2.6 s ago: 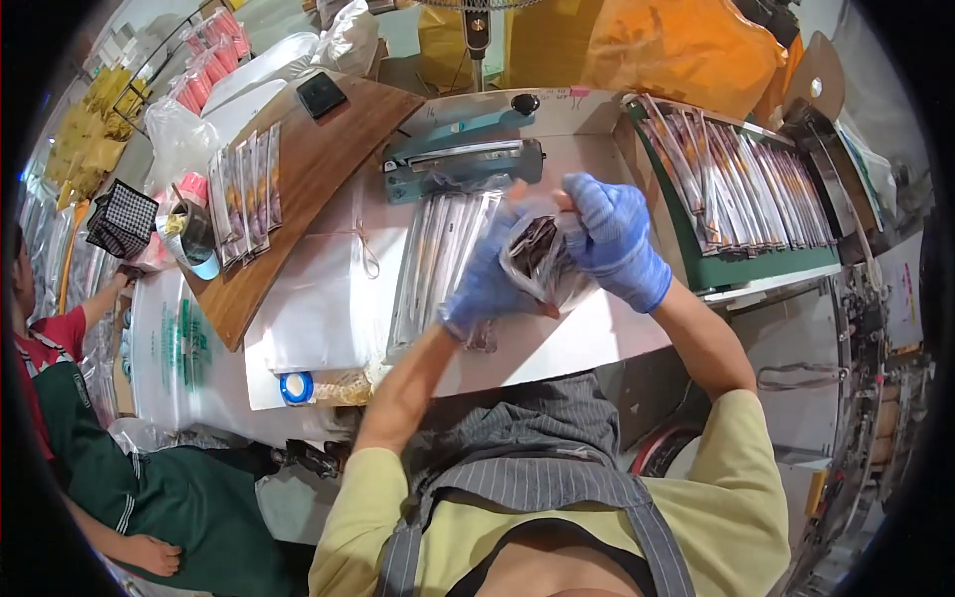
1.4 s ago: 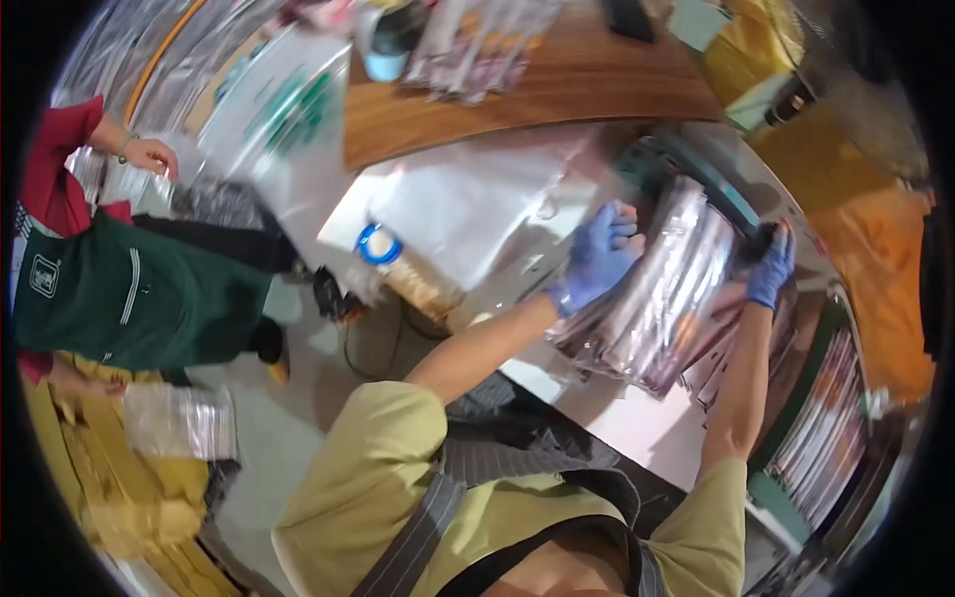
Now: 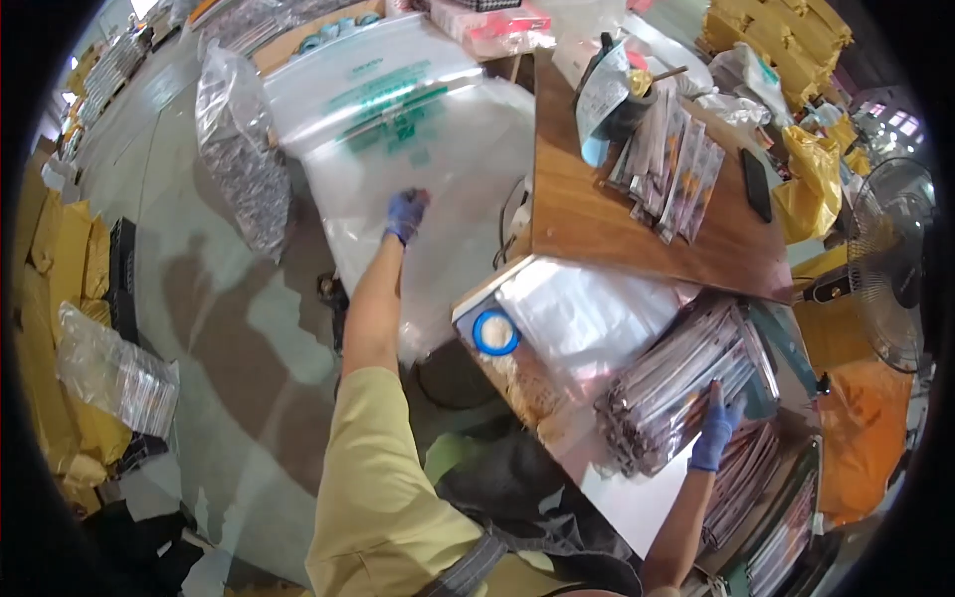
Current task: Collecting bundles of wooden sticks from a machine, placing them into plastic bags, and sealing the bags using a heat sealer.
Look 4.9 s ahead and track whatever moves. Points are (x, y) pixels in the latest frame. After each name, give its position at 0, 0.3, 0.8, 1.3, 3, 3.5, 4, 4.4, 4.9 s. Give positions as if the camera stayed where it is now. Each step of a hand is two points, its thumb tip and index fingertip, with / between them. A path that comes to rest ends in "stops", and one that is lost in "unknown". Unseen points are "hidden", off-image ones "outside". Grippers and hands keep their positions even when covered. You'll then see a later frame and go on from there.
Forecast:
stack of bagged stick bundles: (686, 382) (680, 402) (680, 402) (680, 402) (609, 446) (429, 401) (331, 267) (304, 330) (311, 412)
large clear plastic bag with green print: (418, 179) (405, 221) (441, 528) (313, 470) (406, 498) (347, 481) (374, 333) (443, 486) (387, 494)
left hand: (438, 198)/(434, 208) (387, 255)/(387, 269) (498, 491)/(485, 489) (191, 469)/(199, 467) (374, 424)/(388, 377) (352, 377)/(368, 328) (348, 487)/(346, 456) (509, 503)/(523, 492) (430, 505)/(440, 494)
right hand: (724, 388)/(734, 384) (500, 396)/(513, 368) (519, 490)/(521, 495) (469, 448)/(481, 448) (650, 467)/(631, 453) (455, 416)/(459, 382) (494, 300)/(478, 284) (372, 332)/(365, 307) (277, 524)/(261, 506)

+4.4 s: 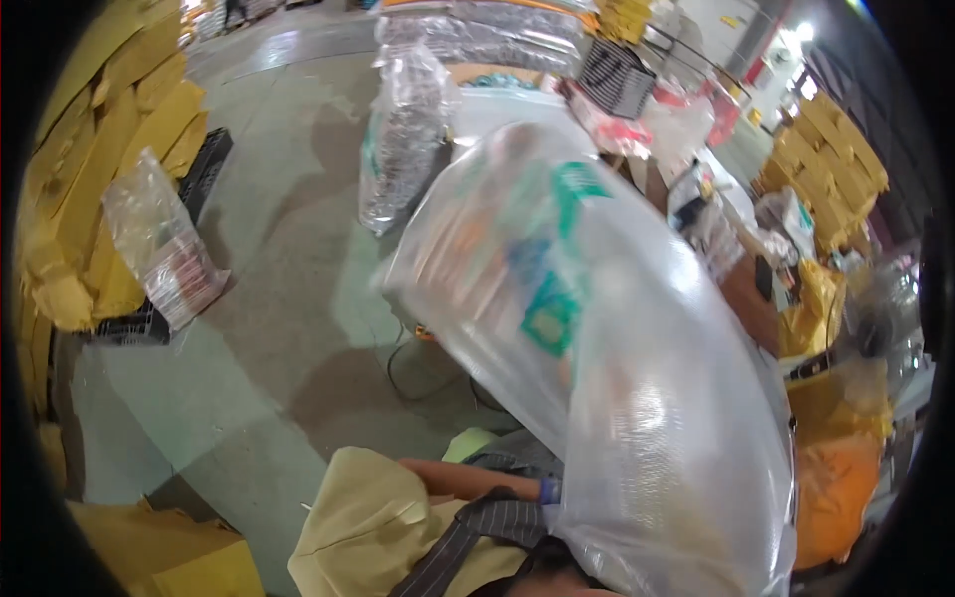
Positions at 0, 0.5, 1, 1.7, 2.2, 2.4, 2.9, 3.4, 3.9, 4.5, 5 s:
stack of bagged stick bundles: (477, 246) (425, 323) hidden hidden hidden hidden hidden hidden hidden hidden hidden
large clear plastic bag with green print: (597, 336) (521, 367) (512, 314) (535, 296) stops
bundle of wrapped stick packets: hidden hidden hidden (721, 491) (762, 469) (767, 472) (687, 493) (637, 470) (632, 465) (637, 478) (623, 481)
small clear plastic bag: hidden hidden hidden hidden hidden hidden (710, 338) (689, 328) (717, 343) (715, 362) (719, 392)
left hand: (567, 444)/(579, 438) (494, 437)/(506, 430) (581, 383)/(590, 390) (750, 501)/(738, 491) (724, 485)/(761, 459) (728, 489)/(783, 435) (716, 454)/(704, 468) (651, 347)/(651, 342) (653, 386)/(656, 373) (670, 373)/(685, 356) (653, 424)/(668, 416)
right hand: (540, 259)/(535, 246) (376, 389)/(362, 369) (623, 337)/(626, 312) (748, 504)/(734, 511) (742, 490)/(770, 477) (753, 492)/(791, 476) (737, 459)/(730, 437) (676, 417)/(664, 414) (670, 408)/(657, 405) (689, 429)/(673, 427) (689, 422)/(698, 409)

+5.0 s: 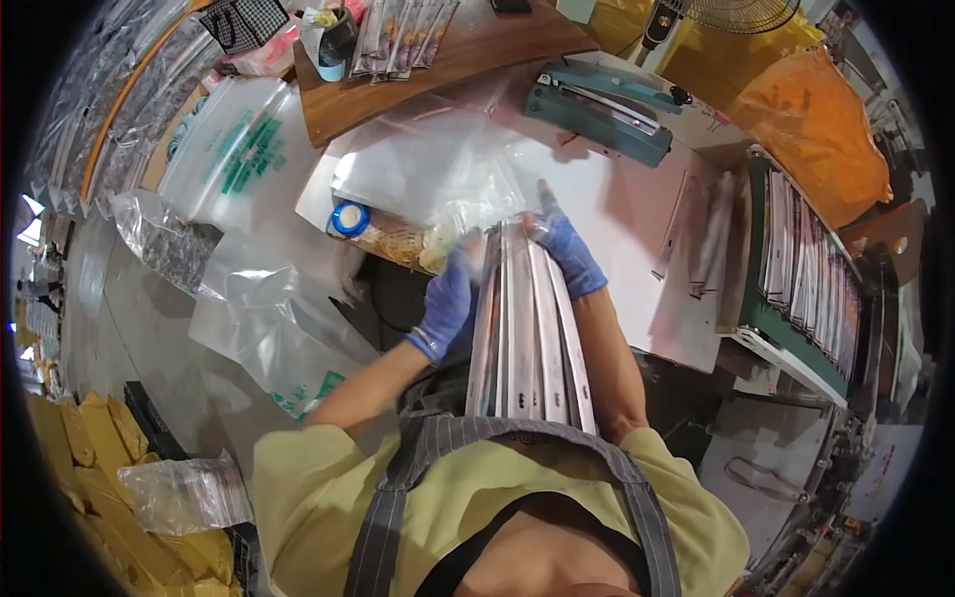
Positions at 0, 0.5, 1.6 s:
bundle of wrapped stick packets: (525, 328) (576, 336) (637, 247)
small clear plastic bag: (477, 194) (598, 306) (662, 183)
left hand: (486, 262)/(494, 238) (516, 360)/(534, 338) (664, 215)/(656, 195)
right hand: (524, 219)/(539, 185) (616, 370)/(600, 359) (694, 102)/(696, 107)

